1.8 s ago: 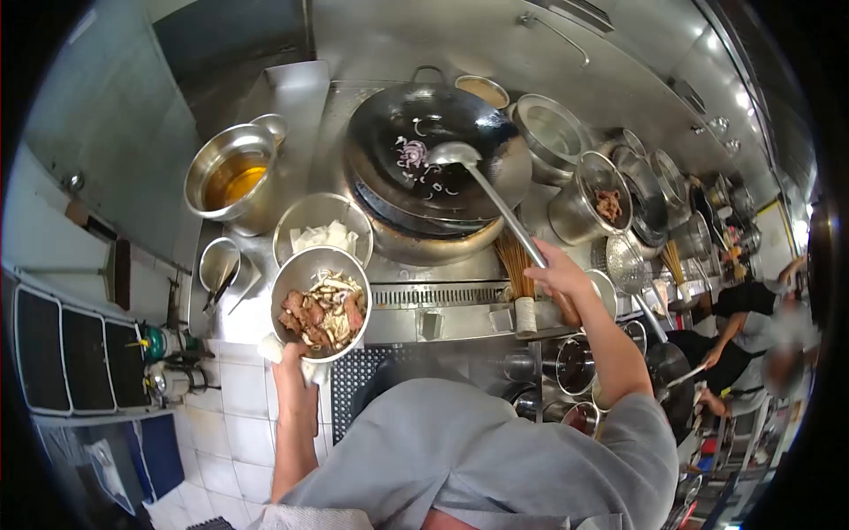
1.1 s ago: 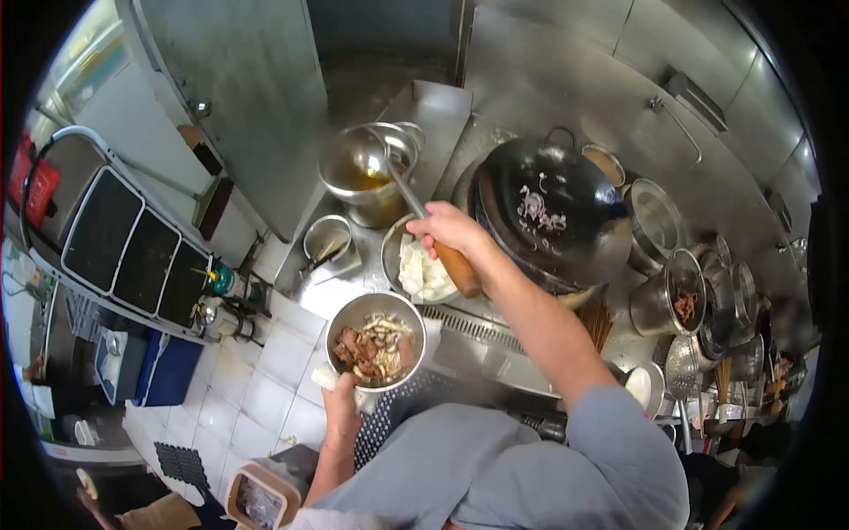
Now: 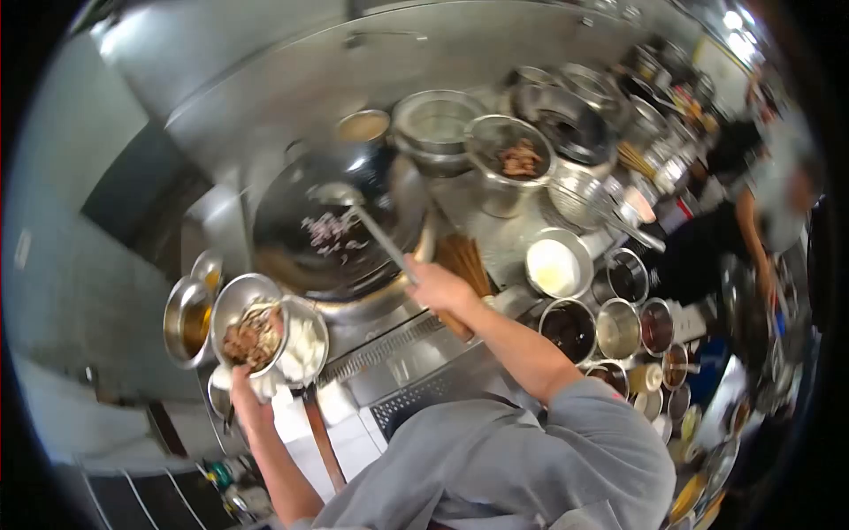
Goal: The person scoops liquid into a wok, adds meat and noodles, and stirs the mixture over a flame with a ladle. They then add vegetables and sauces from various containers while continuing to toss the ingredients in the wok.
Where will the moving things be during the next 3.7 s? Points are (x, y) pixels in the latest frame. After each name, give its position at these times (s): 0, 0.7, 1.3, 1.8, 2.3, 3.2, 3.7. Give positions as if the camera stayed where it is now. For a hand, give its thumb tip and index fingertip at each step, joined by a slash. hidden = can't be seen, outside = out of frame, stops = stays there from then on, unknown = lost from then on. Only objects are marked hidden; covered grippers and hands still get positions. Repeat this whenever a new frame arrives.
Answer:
steel ladle with wooden handle: (391, 249) (404, 256) (404, 256) (404, 256) (411, 277) (536, 529) (565, 512)
steel ingredient bowl: (248, 325) (246, 342) (230, 319) (230, 290) (321, 437) outside hidden
folded white cloth: (245, 382) (247, 399) (226, 367) (213, 334) (298, 210) hidden hidden
mesh strainer with metal handle: (511, 150) (511, 150) (413, 108) (510, 151) stops
fried meat pieces: (519, 159) (519, 159) (347, 228) (334, 234) (334, 234) hidden hidden
meat and sliced mushroom mix: (253, 335) (252, 353) (238, 324) (231, 300) hidden hidden (349, 442)
left hand: (247, 368)/(251, 357) (245, 384)/(247, 371) (226, 353)/(224, 341) (215, 318)/(216, 310) (290, 215)/(290, 197) (548, 516)/(549, 511) (550, 529)/(552, 525)
right hand: (413, 286)/(412, 263) (585, 220)/(577, 223) (478, 232)/(473, 209) (594, 218)/(593, 215) (433, 337)/(440, 305) outside outside/(554, 525)

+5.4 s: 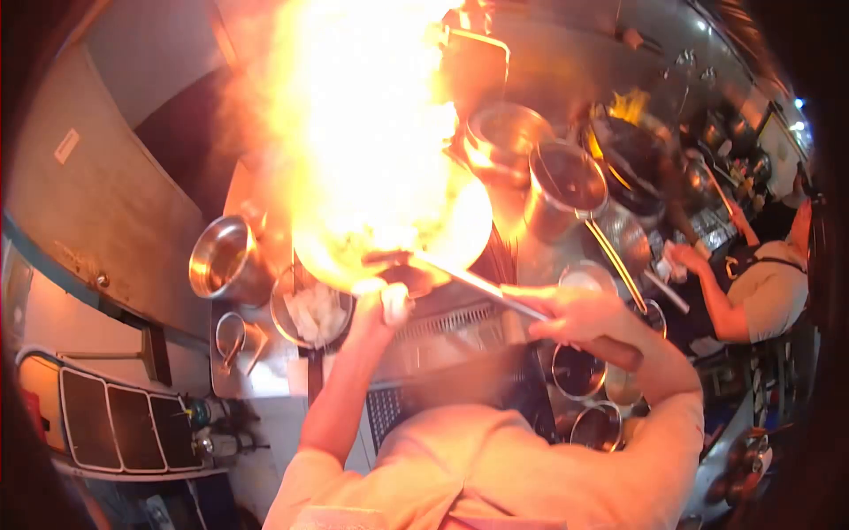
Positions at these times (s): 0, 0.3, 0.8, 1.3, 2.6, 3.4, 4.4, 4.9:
steel ladle with wooden handle: (497, 294) (453, 263) (448, 258) (455, 258) (465, 285) (446, 239) (469, 267) (461, 260)
large black wok: (391, 225) (386, 232) (388, 218) (396, 208) (374, 225) (401, 215) (390, 230) (392, 207)
folded white cloth: (387, 298) (389, 315) (384, 301) (383, 273) (373, 291) (403, 306) (399, 324) (384, 278)
meat and sliced mushroom mix: hidden hidden (372, 181) (386, 234) (353, 241) (399, 208) (384, 189) (389, 200)
left hand: (384, 256)/(387, 257) (393, 293)/(407, 297) (389, 287)/(391, 293) (384, 259)/(388, 259) (373, 275)/(377, 274) (404, 297)/(408, 293) (397, 311)/(403, 307) (404, 297)/(400, 285)
right hand: (536, 328)/(504, 283) (455, 285)/(446, 255) (471, 300)/(453, 267) (487, 289)/(460, 255) (483, 328)/(462, 279) (467, 276)/(457, 238) (486, 303)/(484, 300) (477, 292)/(478, 291)

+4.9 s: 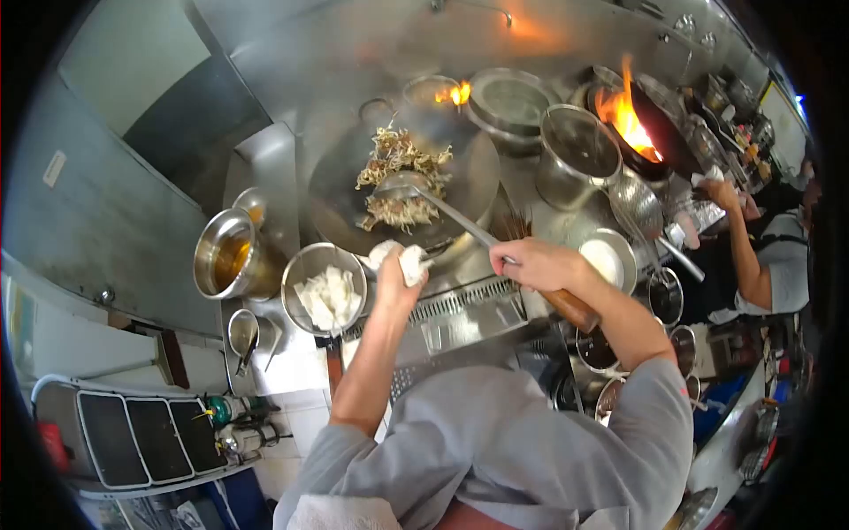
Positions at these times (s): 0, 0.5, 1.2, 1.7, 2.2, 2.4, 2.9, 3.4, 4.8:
steel ladle with wooden handle: (480, 236) (488, 231) (481, 261) (444, 243) (482, 251) (488, 220) (482, 217) (481, 236) (435, 215)
large black wok: (405, 185) (408, 197) (372, 188) (346, 190) (381, 176) (397, 197) (418, 209) (410, 221) (370, 183)
folded white cloth: (401, 261) (410, 283) (388, 250) (357, 345) (396, 249) (426, 305) (431, 315) (423, 322) (382, 325)
meat and sliced mushroom mix: (403, 179) (405, 176) (373, 199) (335, 215) (363, 187) (391, 199) (409, 158) (396, 136) (363, 204)
left hand: (423, 279)/(418, 268) (406, 270)/(415, 271) (385, 241)/(398, 240) (356, 332)/(375, 332) (393, 229)/(404, 230) (424, 283)/(429, 279) (429, 302)/(436, 296) (418, 303)/(426, 297) (378, 312)/(398, 314)
right hand: (504, 272)/(504, 270) (515, 283)/(511, 279) (494, 317)/(492, 318) (481, 300)/(480, 303) (513, 283)/(512, 286) (511, 255)/(506, 257) (510, 266)/(504, 264) (503, 277)/(500, 277) (448, 244)/(447, 248)

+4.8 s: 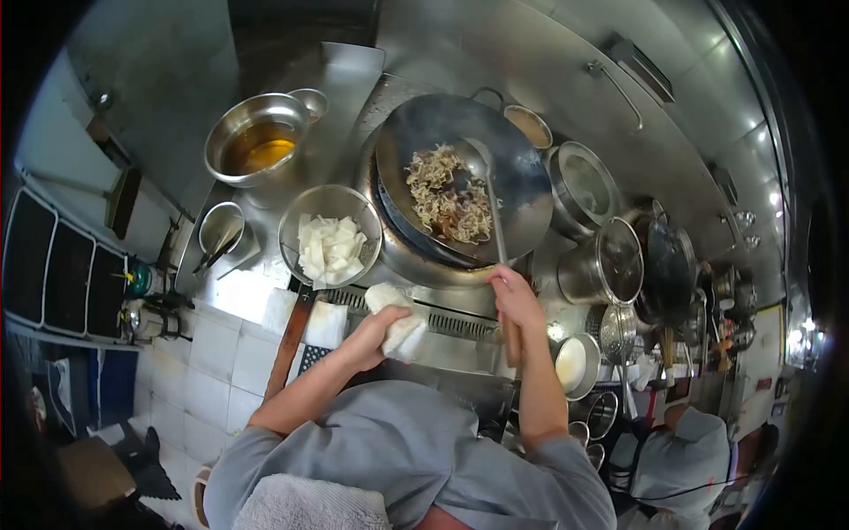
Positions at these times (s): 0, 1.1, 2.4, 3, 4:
steel ladle with wooden handle: (500, 249) (532, 299) (513, 276) (520, 299) (535, 318)
large black wok: (463, 179) (494, 191) (477, 190) (464, 174) (483, 196)
folded white cloth: (397, 321) (453, 266) (401, 340) (437, 249) (456, 264)
meat and sliced mushroom mix: (448, 195) (486, 220) (466, 201) (459, 180) (501, 209)
left hand: (402, 306)/(417, 318) (445, 250)/(450, 253) (410, 332)/(415, 330) (447, 234)/(452, 240) (450, 244)/(458, 252)
right hand: (495, 281)/(490, 284) (535, 343)/(530, 343) (511, 306)/(504, 306) (544, 365)/(537, 364) (540, 359)/(531, 364)

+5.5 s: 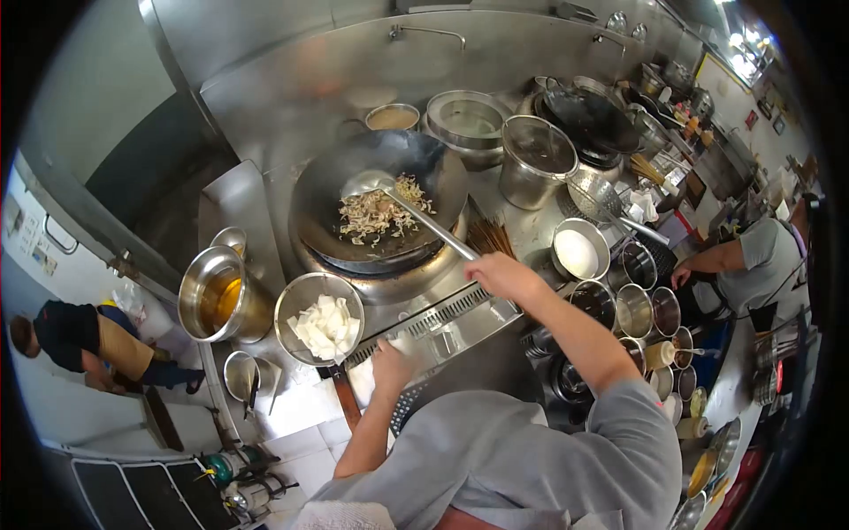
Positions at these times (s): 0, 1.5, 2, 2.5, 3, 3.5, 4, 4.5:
steel ladle with wooden handle: (438, 231) (695, 379) (711, 375) (681, 293) (549, 189) (693, 311) (672, 328) (696, 325)
folded white cloth: (378, 364) (412, 358) stops
small sauce spoon: hidden (579, 319) (579, 319) (579, 319) (577, 319) (576, 319) (568, 318) (566, 303)
left hand: (419, 354)/(387, 346) (572, 418)/(576, 395) (582, 404)/(589, 378) (455, 284)/(438, 252) (435, 266)/(423, 243) (589, 328)/(588, 322) (584, 324)/(577, 316) (588, 306)/(582, 304)
right hand: (477, 274)/(469, 277) (689, 385)/(688, 387) (712, 390)/(712, 394) (703, 319)/(683, 305) (565, 235)/(543, 198) (688, 343)/(688, 324) (671, 347)/(666, 332) (694, 347)/(690, 332)

